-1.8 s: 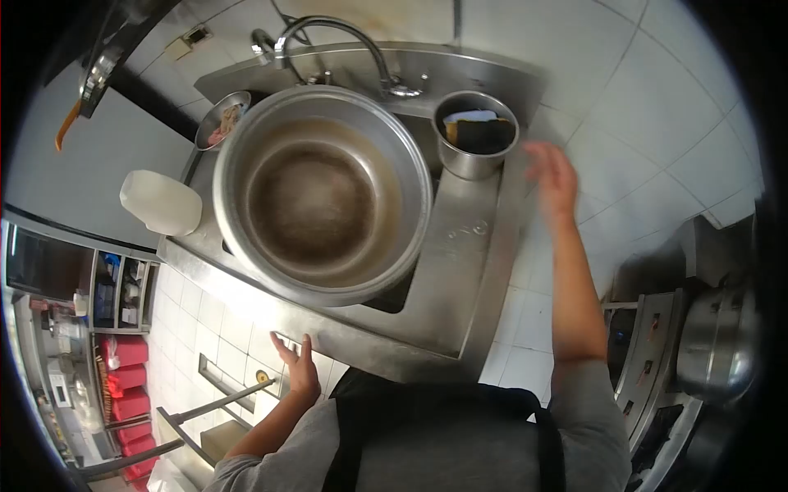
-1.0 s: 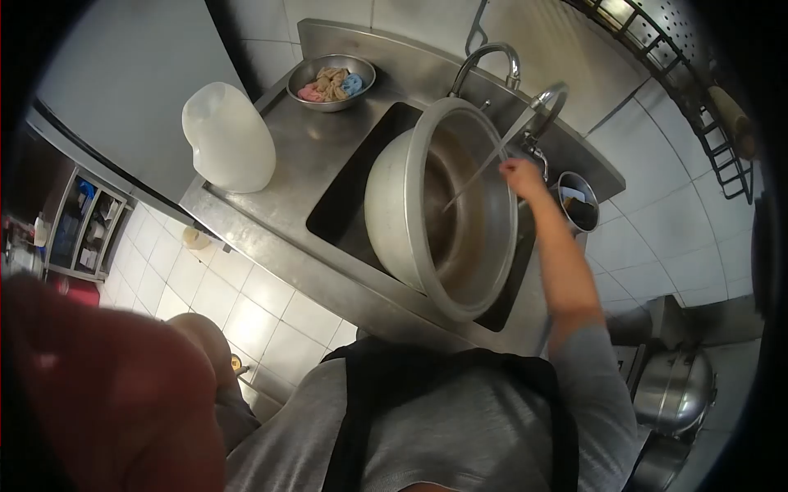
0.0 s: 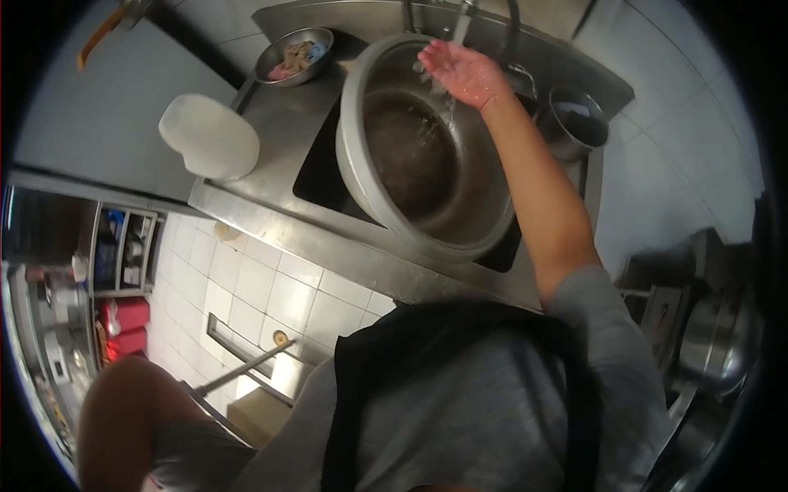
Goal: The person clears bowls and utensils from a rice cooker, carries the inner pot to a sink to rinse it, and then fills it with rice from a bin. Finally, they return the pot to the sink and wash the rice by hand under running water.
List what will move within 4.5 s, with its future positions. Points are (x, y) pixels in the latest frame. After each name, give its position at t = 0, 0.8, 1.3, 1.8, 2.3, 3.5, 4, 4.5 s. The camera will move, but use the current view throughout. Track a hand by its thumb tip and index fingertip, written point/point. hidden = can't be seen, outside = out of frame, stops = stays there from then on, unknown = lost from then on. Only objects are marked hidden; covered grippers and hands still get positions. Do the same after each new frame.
large metal rice cooker pot: (426, 148) (422, 144) (425, 150) (435, 140) (431, 140) (424, 130) (427, 127) (427, 121)
blue sponge with scouring pad: (576, 119) (576, 119) (576, 119) (572, 114) (561, 75) (447, 200) (436, 78) (407, 62)
right hand: (451, 42)/(437, 44) (402, 88)/(402, 85) (418, 221)/(418, 217) (571, 97)/(564, 86) (562, 88)/(567, 59) (460, 196)/(459, 190) (446, 63)/(435, 63) (416, 54)/(421, 54)

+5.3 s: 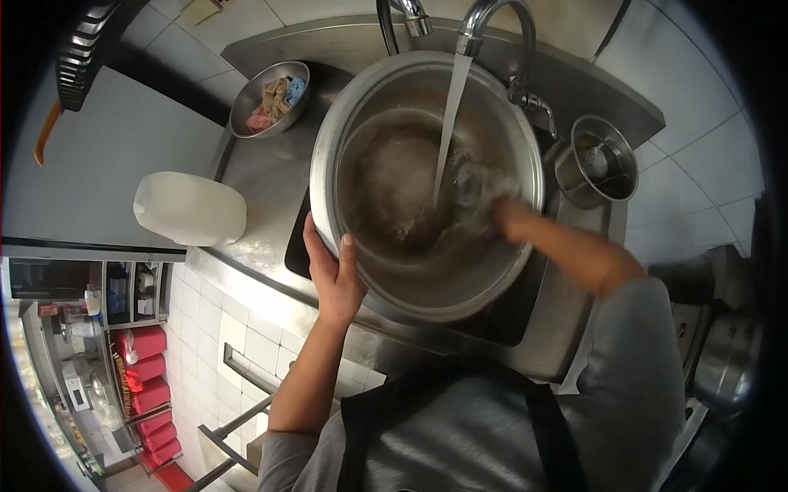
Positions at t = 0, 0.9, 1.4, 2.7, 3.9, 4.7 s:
large metal rice cooker pot: (426, 187) (426, 189) (424, 190) (437, 204) (280, 192) (407, 199)
blue sponge with scouring pad: (478, 197) (459, 219) (449, 231) (605, 160) stops
left hand: (347, 234)/(318, 209) (347, 238)/(319, 211) (348, 237)/(320, 209) (356, 222)/(340, 178) (489, 120)/(446, 49) (335, 174)/(319, 116)
right hand: (504, 229)/(494, 222) (364, 236)/(356, 219) (464, 203)/(460, 200) (578, 165)/(583, 139) (343, 196)/(328, 209) (485, 206)/(514, 184)

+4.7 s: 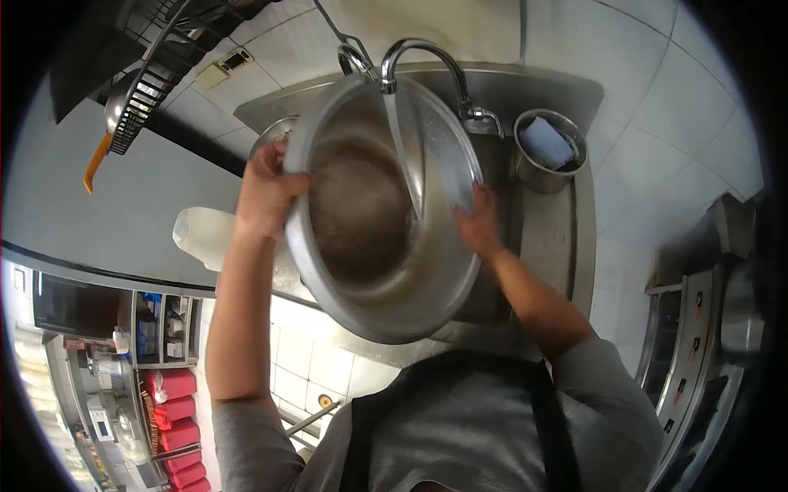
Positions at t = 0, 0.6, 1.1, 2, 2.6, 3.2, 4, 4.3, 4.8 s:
large metal rice cooker pot: (382, 207) (407, 209) (395, 215) (395, 215) (400, 212) (406, 199) (401, 198) (392, 193) (403, 201)
chrome gooseneck faucet: (352, 55) (343, 69) (329, 73) (306, 68) stops
left hand: (310, 178)/(300, 149) (357, 198)/(342, 173) (326, 100)/(295, 85) (435, 124)/(439, 132) (324, 217)/(321, 186) (327, 192)/(325, 153) (331, 182)/(325, 141) (335, 182)/(322, 140) (339, 176)/(335, 162)
right hand: (453, 206)/(474, 184) (329, 72)/(324, 74) (355, 73)/(351, 76) (436, 140)/(427, 135) (441, 256)/(434, 255) (453, 205)/(449, 206) (446, 249)/(434, 244) (388, 145)/(380, 140) (398, 263)/(395, 263)

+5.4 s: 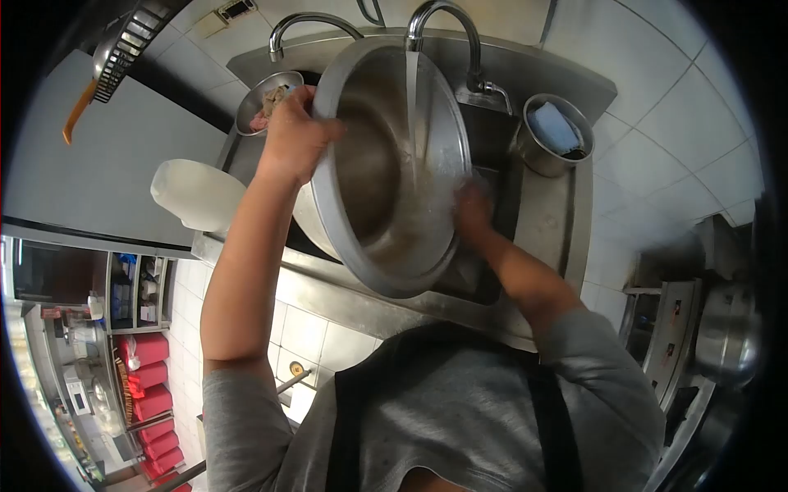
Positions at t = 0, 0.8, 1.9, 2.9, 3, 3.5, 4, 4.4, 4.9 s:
large metal rice cooker pot: (384, 169) (312, 183) (408, 164) (403, 164) (402, 164) (403, 165) (387, 163) (404, 165) (406, 167)
left hand: (342, 126)/(332, 101) (416, 30)/(371, 22) (332, 118)/(331, 95) (353, 172)/(364, 157) (343, 172)/(355, 159) (328, 156)/(344, 147) (319, 147)/(333, 133) (323, 147)/(335, 132) (315, 147)/(330, 128)
right hand: (451, 209)/(454, 197) (328, 210)/(322, 217) (417, 144)/(408, 149) (374, 217)/(363, 220) (410, 221)/(404, 226) (443, 152)/(443, 152) (323, 148)/(305, 152) (448, 190)/(443, 183) (444, 187)/(448, 186)

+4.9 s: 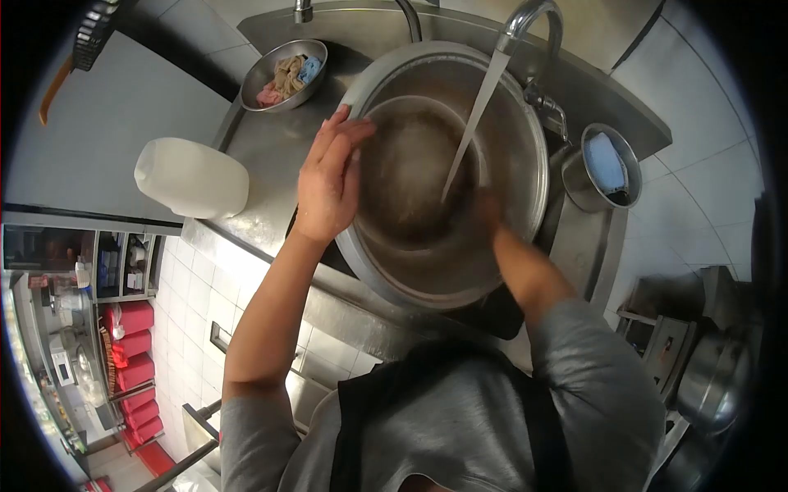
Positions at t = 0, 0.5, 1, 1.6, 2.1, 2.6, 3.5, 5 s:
large metal rice cooker pot: (438, 175) (439, 184) (440, 172) (438, 176) (445, 186) (346, 178) (225, 250) (176, 460)
left hand: (347, 152)/(371, 130) (344, 152)/(367, 131) (348, 148)/(371, 127) (344, 145)/(334, 123) (374, 164)/(359, 122) (395, 88)/(353, 18) (664, 389)/(586, 43) outside
right hand: (468, 193)/(471, 193) (360, 160)/(337, 152) (444, 121)/(437, 116) (442, 231)/(444, 226) (400, 254)/(391, 240) (435, 207)/(425, 201) (313, 210)/(294, 221) unknown

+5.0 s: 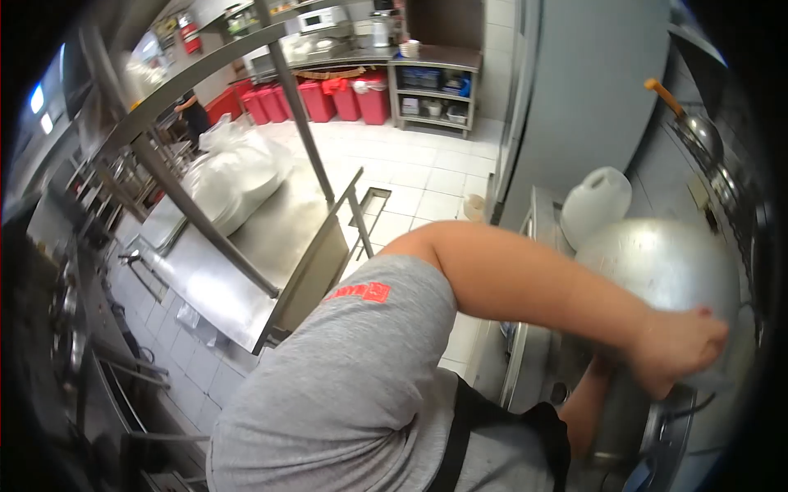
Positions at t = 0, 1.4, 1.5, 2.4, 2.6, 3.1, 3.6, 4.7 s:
large metal rice cooker pot: (659, 289) (476, 135) (451, 128) (344, 115) (332, 127) (322, 155) (297, 147) (256, 123)
left hand: (662, 387)/(686, 365) (425, 78)/(427, 82) (405, 73)/(407, 80) (341, 106)/(335, 108) (320, 120)/(315, 123) (304, 156)/(306, 161) (285, 148)/(287, 152) (246, 123)/(247, 125)

